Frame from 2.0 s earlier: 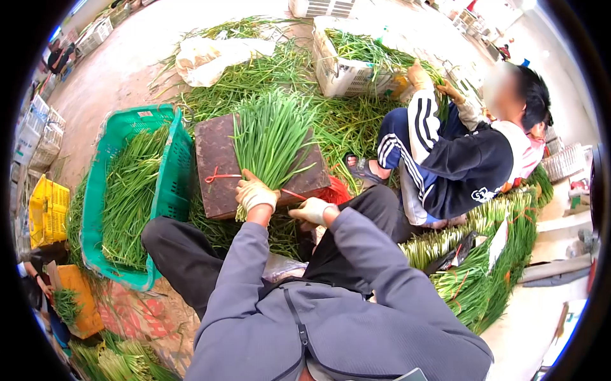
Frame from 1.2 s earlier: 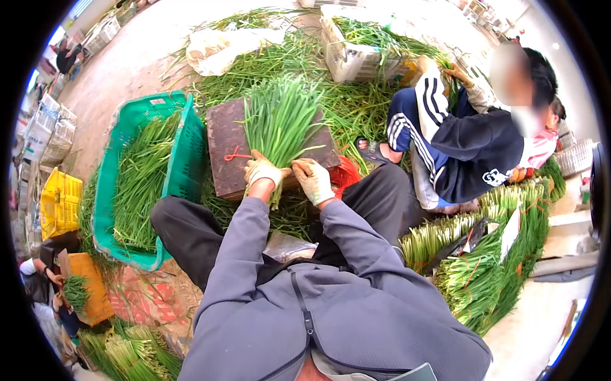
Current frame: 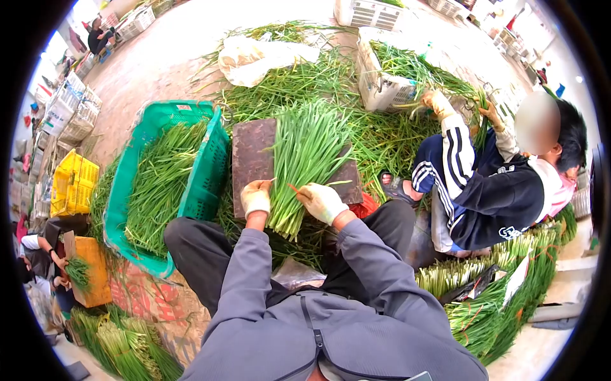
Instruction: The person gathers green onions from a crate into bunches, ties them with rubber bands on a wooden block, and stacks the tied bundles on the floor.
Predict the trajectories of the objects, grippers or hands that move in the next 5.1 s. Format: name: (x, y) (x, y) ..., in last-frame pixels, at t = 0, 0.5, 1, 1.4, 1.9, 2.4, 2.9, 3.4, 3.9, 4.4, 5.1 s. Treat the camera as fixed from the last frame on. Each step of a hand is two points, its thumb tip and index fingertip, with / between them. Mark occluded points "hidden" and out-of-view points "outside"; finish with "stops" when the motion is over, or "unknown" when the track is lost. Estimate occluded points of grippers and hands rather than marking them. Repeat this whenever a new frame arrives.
thick bunch of green onions: (305, 162) (305, 162) (305, 162) (305, 162) (295, 164) (289, 152) (270, 164) stops
red tie band: (290, 187) (280, 187) (277, 188) (278, 184) (275, 191) (270, 194) stops
left hand: (268, 182)/(268, 182) (278, 183)/(275, 185) (277, 192)/(281, 189) (274, 183)/(273, 183) (260, 184)/(238, 170) (282, 208)/(251, 184) (268, 201)/(272, 192) (281, 205)/(263, 192) (281, 203)/(246, 191) (281, 206)/(242, 190) (281, 211)/(240, 189)
right hand: (298, 197)/(302, 195) (281, 193)/(289, 197) (279, 190)/(285, 193) (278, 188)/(283, 180) (283, 189)/(282, 191) (280, 193)/(281, 197) (282, 202)/(288, 202) (286, 220)/(292, 218) (287, 203)/(288, 201) (291, 223)/(291, 215) (291, 263)/(292, 264)

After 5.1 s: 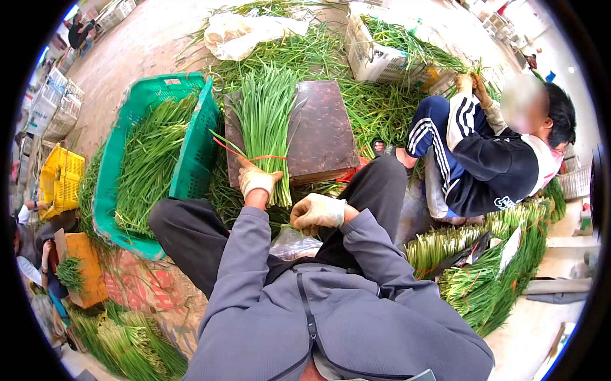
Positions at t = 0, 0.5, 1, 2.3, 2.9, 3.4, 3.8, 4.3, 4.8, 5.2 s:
thick bunch of green onions: (265, 126) (265, 127) (264, 126) (258, 138) (262, 28) (303, 137) (310, 96) (296, 119) (293, 122) (289, 125)
red tie band: (265, 157) (265, 158) (264, 158) (263, 169) (253, 131) (259, 134) (262, 136) (265, 137) stops
left hand: (280, 176)/(236, 156) (281, 177)/(236, 157) (280, 181)/(237, 159) (277, 186)/(274, 175) (275, 154)/(250, 110) (251, 140)/(263, 137) (265, 144)/(262, 131) (244, 144)/(225, 124) (226, 144)/(228, 146) (228, 170)/(230, 169)
right hand: (297, 226)/(297, 227) (281, 195)/(290, 192) (294, 185)/(293, 186) (279, 172)/(271, 180) (266, 151)/(275, 98) (265, 163)/(263, 138) (262, 154)/(260, 142) (278, 168)/(278, 167) (277, 159)/(281, 156) (276, 163)/(278, 162)

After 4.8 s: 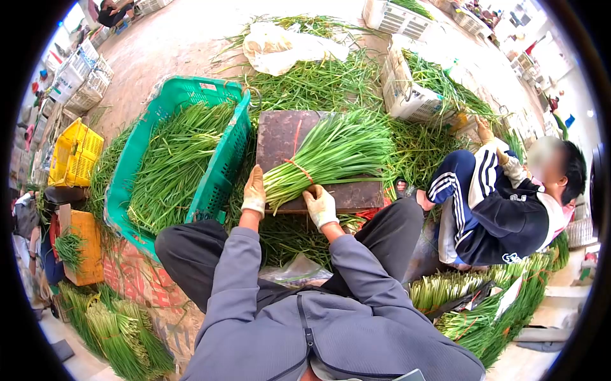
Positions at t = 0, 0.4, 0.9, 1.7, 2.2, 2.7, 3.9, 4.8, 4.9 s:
thick bunch of green onions: (329, 157) (324, 160) (324, 160) (324, 160) (324, 160) (324, 160) (349, 154) (353, 143) (358, 143)
red tie band: (301, 170) (300, 170) (300, 170) (300, 170) (300, 170) (300, 170) (310, 150) (307, 163) (307, 165)
left hand: (258, 167)/(259, 167) (257, 193)/(258, 192) (245, 192)/(241, 188) (254, 194)/(253, 191) (215, 205)/(217, 199) (205, 189)/(200, 177) (313, 188)/(298, 166) (310, 186)/(290, 149) (310, 185)/(288, 148)
right hand: (306, 191)/(310, 188) (305, 195)/(307, 193) (279, 198)/(281, 192) (270, 217)/(272, 212) (238, 207)/(240, 192) (291, 126)/(307, 106) (306, 150)/(306, 165) (314, 160)/(310, 167) (332, 156)/(327, 159)

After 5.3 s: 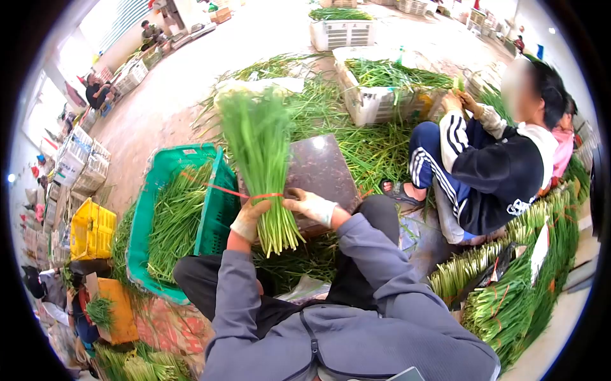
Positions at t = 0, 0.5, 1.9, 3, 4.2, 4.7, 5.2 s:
thick bunch of green onions: (263, 162) (456, 233) hidden hidden hidden hidden hidden
left hand: (268, 204)/(274, 195) (380, 220)/(383, 182) (308, 152)/(299, 127) (162, 270)/(149, 265) (169, 179)/(163, 174) (192, 184)/(176, 170) (188, 187)/(176, 175)
right hand: (283, 203)/(285, 192) (367, 287)/(407, 234) unknown

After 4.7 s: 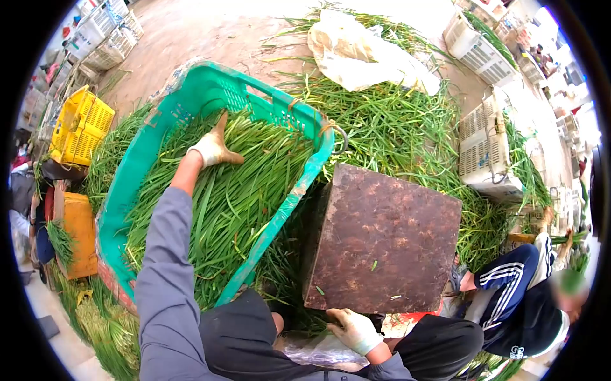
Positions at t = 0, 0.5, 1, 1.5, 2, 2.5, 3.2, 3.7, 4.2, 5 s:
small bunch of green onions: hidden (218, 160) (193, 201) (183, 204) (161, 202) (172, 214) (402, 202) (391, 284) (375, 330) (297, 324)
left hand: (241, 155)/(221, 111) (228, 149)/(215, 115) (232, 209)/(228, 164) (230, 222)/(211, 176) (219, 253)/(234, 235) (211, 246)/(216, 227) (209, 239)/(205, 218) (357, 348)/(352, 330) (375, 326)/(380, 313) (277, 318)/(267, 277)
right hand: (328, 326)/(329, 313) (329, 327)/(330, 313) (330, 303)/(331, 286) (244, 201)/(229, 168) (211, 209)/(225, 192) (218, 254)/(227, 212) (401, 323)/(420, 288) (381, 334)/(387, 323) (375, 366)/(382, 354) (468, 361)/(452, 368)

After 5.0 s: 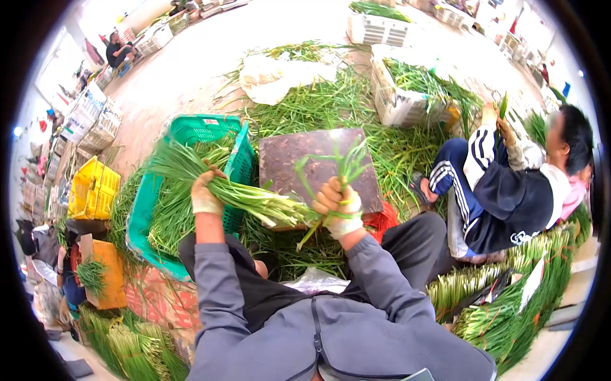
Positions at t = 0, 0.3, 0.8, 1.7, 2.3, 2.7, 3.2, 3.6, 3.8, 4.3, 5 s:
small bunch of green onions: (229, 190) (188, 174) (184, 179) (187, 170) (183, 180) (177, 183) (184, 183) (190, 180) (189, 182) (181, 184) (189, 181)
handful of loose onion leaves: (339, 186) (374, 115) hidden hidden hidden hidden hidden hidden hidden hidden hidden
left hand: (212, 173)/(208, 161) (170, 160)/(167, 151) (167, 161)/(170, 151) (182, 160)/(184, 145) (164, 167)/(166, 149) (154, 170)/(155, 155) (153, 169)/(155, 156) (160, 164)/(163, 148) (161, 167)/(165, 149) (150, 172)/(152, 154) (163, 163)/(167, 147)
right hand: (344, 177)/(338, 191) (374, 95)/(362, 109) (263, 213)/(260, 209) (242, 193)/(242, 188) (252, 196)/(246, 187) (292, 215)/(289, 206) (286, 199)/(282, 203) (254, 179)/(263, 169) (253, 184)/(255, 186) (288, 204)/(284, 197) (253, 207)/(248, 199)

